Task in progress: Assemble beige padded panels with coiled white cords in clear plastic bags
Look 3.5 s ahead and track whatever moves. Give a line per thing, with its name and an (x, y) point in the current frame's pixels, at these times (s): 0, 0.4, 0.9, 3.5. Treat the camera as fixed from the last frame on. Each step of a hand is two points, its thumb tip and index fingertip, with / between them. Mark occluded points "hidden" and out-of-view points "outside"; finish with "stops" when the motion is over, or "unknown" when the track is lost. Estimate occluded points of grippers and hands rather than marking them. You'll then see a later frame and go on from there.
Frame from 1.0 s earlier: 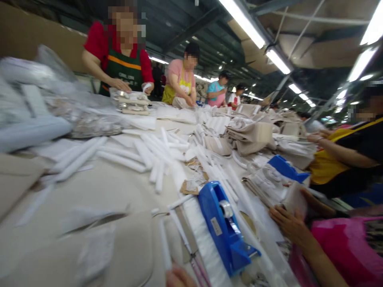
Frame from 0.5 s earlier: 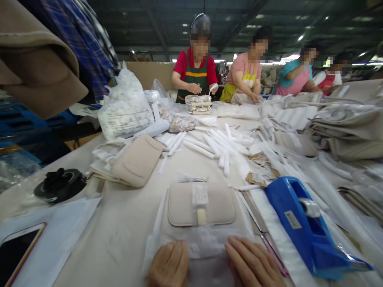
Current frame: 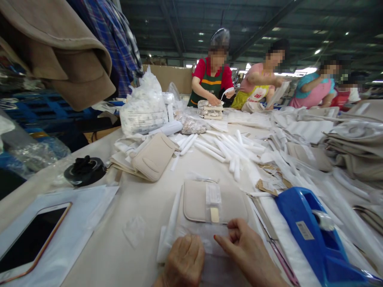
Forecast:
left hand: (196, 252)/(202, 241) (197, 248)/(202, 241) (214, 262)/(214, 257) (222, 273)/(221, 255)
right hand: (220, 233)/(226, 229) (218, 236)/(229, 246) (221, 235)/(231, 244) (225, 238)/(227, 249)

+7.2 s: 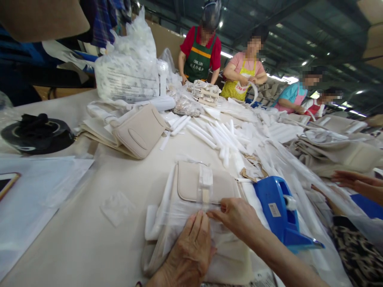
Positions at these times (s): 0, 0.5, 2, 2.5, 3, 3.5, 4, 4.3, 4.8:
beige padded panel bundle with coiled white cords in clear plastic: (200, 219) (201, 218) hidden hidden (201, 214) (199, 217) (200, 218) (203, 220) (207, 225)
right hand: (212, 209)/(221, 216) (223, 212)/(230, 213) (346, 259)/(336, 259) (314, 261)/(310, 271) (250, 255)/(251, 266) (215, 220)/(220, 231) (224, 224)/(224, 223) (229, 223)/(241, 217) (241, 234)/(232, 228)

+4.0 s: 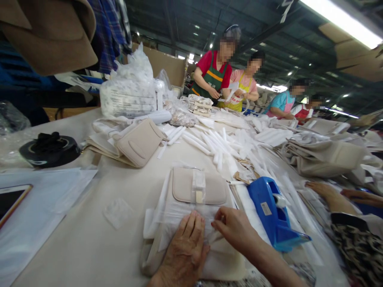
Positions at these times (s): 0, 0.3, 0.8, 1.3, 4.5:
beige padded panel bundle with coiled white cords in clear plastic: (195, 218) (197, 220) (199, 222) (199, 216) (190, 207)
left hand: (209, 243)/(207, 221) (205, 243)/(207, 221) (185, 236)/(202, 216) (180, 203)/(171, 200) (154, 185)/(158, 178)
right hand: (217, 222)/(217, 222) (222, 221)/(232, 215) (230, 228)/(222, 224) (235, 215)/(229, 212) (226, 195)/(225, 183)

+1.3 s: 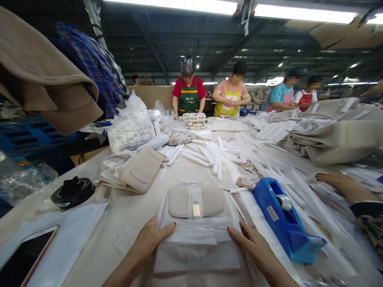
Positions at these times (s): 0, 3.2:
beige padded panel bundle with coiled white cords in clear plastic: (196, 233) (189, 225)
left hand: (174, 222)/(171, 220) (153, 208)/(157, 200)
right hand: (229, 226)/(231, 223) (223, 206)/(220, 193)

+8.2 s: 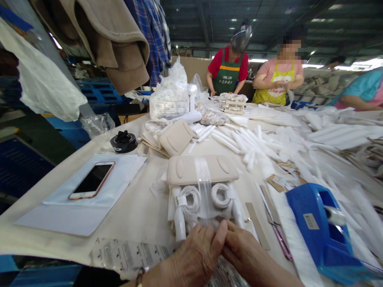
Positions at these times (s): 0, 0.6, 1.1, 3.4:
beige padded panel bundle with coiled white cords in clear plastic: (203, 198) (203, 196) (201, 194) (196, 194)
left hand: (217, 244)/(226, 221) (220, 244)/(220, 230) (218, 241)/(216, 226) (204, 231)/(208, 222)
right hand: (218, 241)/(215, 245) (236, 239)/(228, 242) (234, 222)/(225, 228) (222, 235)/(215, 217)

